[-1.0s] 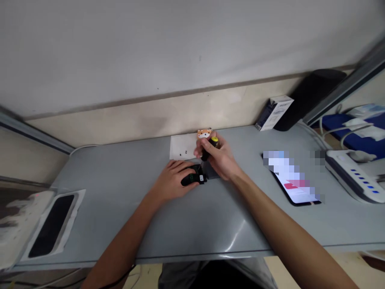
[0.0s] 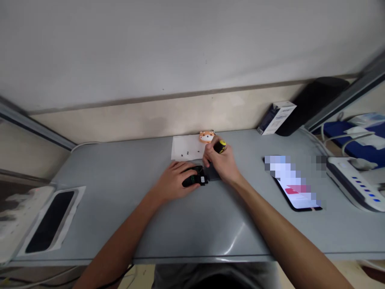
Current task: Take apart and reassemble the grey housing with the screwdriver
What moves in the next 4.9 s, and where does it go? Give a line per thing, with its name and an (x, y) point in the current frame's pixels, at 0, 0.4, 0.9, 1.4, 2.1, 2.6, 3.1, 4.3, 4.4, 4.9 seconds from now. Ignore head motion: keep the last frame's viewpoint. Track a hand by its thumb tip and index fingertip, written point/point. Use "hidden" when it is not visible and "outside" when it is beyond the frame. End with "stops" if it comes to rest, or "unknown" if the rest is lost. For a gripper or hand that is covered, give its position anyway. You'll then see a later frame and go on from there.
black and yellow screwdriver: (217, 149) (215, 149) (212, 149) (209, 150) (217, 155) (211, 149) (213, 149) (222, 141) (223, 139) (217, 142)
left hand: (198, 183)/(198, 178) (198, 183)/(196, 178) (198, 183)/(197, 176) (198, 182)/(198, 177) (197, 182)/(198, 177) (197, 183)/(197, 176) (198, 181)/(198, 176) (198, 182)/(198, 177) (195, 179)/(196, 175) (180, 160)/(182, 159)
right hand: (206, 142)/(210, 151) (210, 140)/(211, 150) (222, 133)/(212, 143) (218, 132)/(205, 144) (215, 136)/(218, 147) (221, 131)/(207, 146) (222, 129)/(208, 142) (226, 129)/(225, 136) (226, 129)/(225, 135) (225, 129)/(220, 137)

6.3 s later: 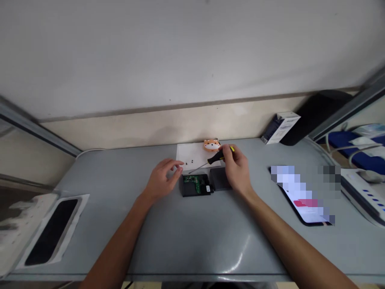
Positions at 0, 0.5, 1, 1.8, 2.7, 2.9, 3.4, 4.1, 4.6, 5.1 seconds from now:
black and yellow screwdriver: (217, 157) (210, 162) (205, 164) (200, 161) (198, 163) (200, 160) (196, 159) (248, 181) (250, 180) (226, 186)
grey housing cover: (222, 179) (222, 179) (222, 179) (222, 179) (222, 179) (222, 179) (222, 179) (228, 179) (230, 182) (207, 184)
left hand: (181, 168)/(184, 165) (184, 175)/(188, 179) (186, 176)/(189, 180) (186, 176)/(188, 180) (185, 177)/(189, 179) (185, 177)/(189, 180) (184, 179)/(189, 180) (188, 193)/(192, 173) (191, 194)/(194, 174) (195, 199)/(197, 173)
right hand: (224, 144)/(218, 152) (212, 152)/(210, 157) (206, 156)/(205, 158) (192, 147)/(199, 154) (195, 150)/(202, 154) (203, 142)/(197, 152) (191, 151)/(192, 158) (235, 186)/(226, 170) (238, 188)/(228, 174) (216, 196)/(207, 178)

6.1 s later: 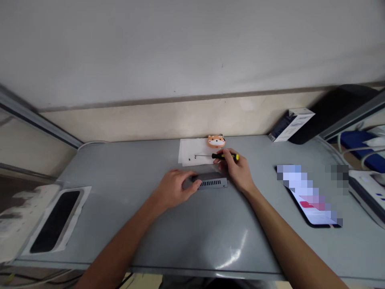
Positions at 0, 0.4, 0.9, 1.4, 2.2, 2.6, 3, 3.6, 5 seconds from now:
black and yellow screwdriver: (221, 157) (229, 154) (223, 164) (225, 164) (231, 156) (241, 161) (239, 162) (238, 163) (218, 156)
grey housing cover: (211, 181) (208, 180) (208, 181) (210, 180) (206, 179) stops
left hand: (199, 180)/(198, 178) (192, 168)/(189, 185) (190, 181)/(196, 174) (191, 181)/(195, 183) (191, 179)/(198, 179) (198, 179)/(207, 171) (203, 180)/(211, 175) (204, 179)/(210, 178) (194, 172)/(197, 169)
right hand: (223, 147)/(216, 154) (238, 142)/(229, 152) (225, 151)/(222, 161) (228, 152)/(226, 161) (239, 144)/(234, 153) (246, 147)/(244, 156) (242, 149)/(242, 158) (242, 149)/(241, 158) (221, 151)/(215, 155)

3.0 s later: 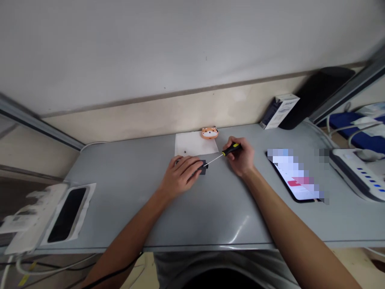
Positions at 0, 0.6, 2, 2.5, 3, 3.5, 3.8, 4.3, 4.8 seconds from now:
black and yellow screwdriver: (229, 150) (228, 151) (210, 146) (219, 143) (223, 145) (215, 150) (213, 151) (210, 147) (212, 146)
left hand: (197, 169)/(203, 164) (198, 168)/(203, 167) (189, 163)/(192, 160) (193, 168)/(193, 159) (190, 170)/(192, 165) (179, 159)/(187, 157) (180, 163)/(188, 162) (181, 166)/(188, 166) (192, 171)/(198, 161)
right hand: (231, 137)/(231, 146) (230, 137)/(231, 147) (211, 141)/(207, 146) (222, 136)/(219, 142) (229, 132)/(226, 142) (218, 139)/(216, 148) (216, 140)/(214, 149) (210, 140)/(208, 145) (215, 138)/(211, 144)

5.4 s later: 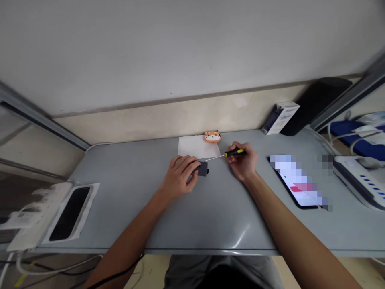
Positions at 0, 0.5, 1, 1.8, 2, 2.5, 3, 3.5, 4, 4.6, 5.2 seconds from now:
black and yellow screwdriver: (230, 153) (230, 153) (235, 152) (240, 148) (240, 148) (239, 148) (241, 178) (247, 185) (252, 186) stops
grey housing cover: (200, 169) (201, 168) (205, 169) (203, 167) (203, 167) (203, 166) (202, 166) (207, 170) stops
left hand: (195, 169)/(200, 165) (196, 169)/(204, 162) (200, 170)/(209, 163) (197, 170)/(193, 164) (198, 172)/(195, 165) (194, 167)/(190, 161) (191, 163)/(192, 160) (195, 166)/(197, 164) (191, 163)/(196, 160) (191, 165)/(199, 164) (193, 171)/(202, 172)
right hand: (235, 144)/(237, 149) (236, 145)/(237, 149) (240, 144)/(241, 147) (243, 140)/(243, 147) (244, 142)/(243, 146) (245, 138)/(241, 147) (249, 165)/(243, 176) (255, 174)/(246, 185) (262, 176)/(252, 185) stops

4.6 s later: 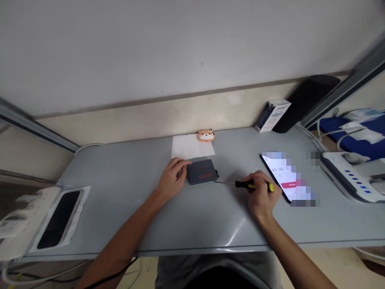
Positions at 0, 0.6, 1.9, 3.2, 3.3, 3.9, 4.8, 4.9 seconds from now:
black and yellow screwdriver: (243, 185) (243, 185) (242, 184) (243, 183) (239, 184) (223, 185) (243, 183) (244, 183)
left hand: (184, 166)/(193, 165) (186, 171)/(196, 173) (189, 178)/(201, 174) (189, 173)/(197, 173) (189, 173)/(197, 173) (186, 173)/(196, 174) (196, 180)/(202, 180) (199, 183)/(204, 181)
right hand: (253, 175)/(244, 184) (253, 176)/(244, 185) (251, 175)/(242, 184) (251, 174)/(242, 183) (248, 173)/(240, 183) (225, 176)/(219, 186) (252, 173)/(244, 182) (252, 172)/(245, 182)

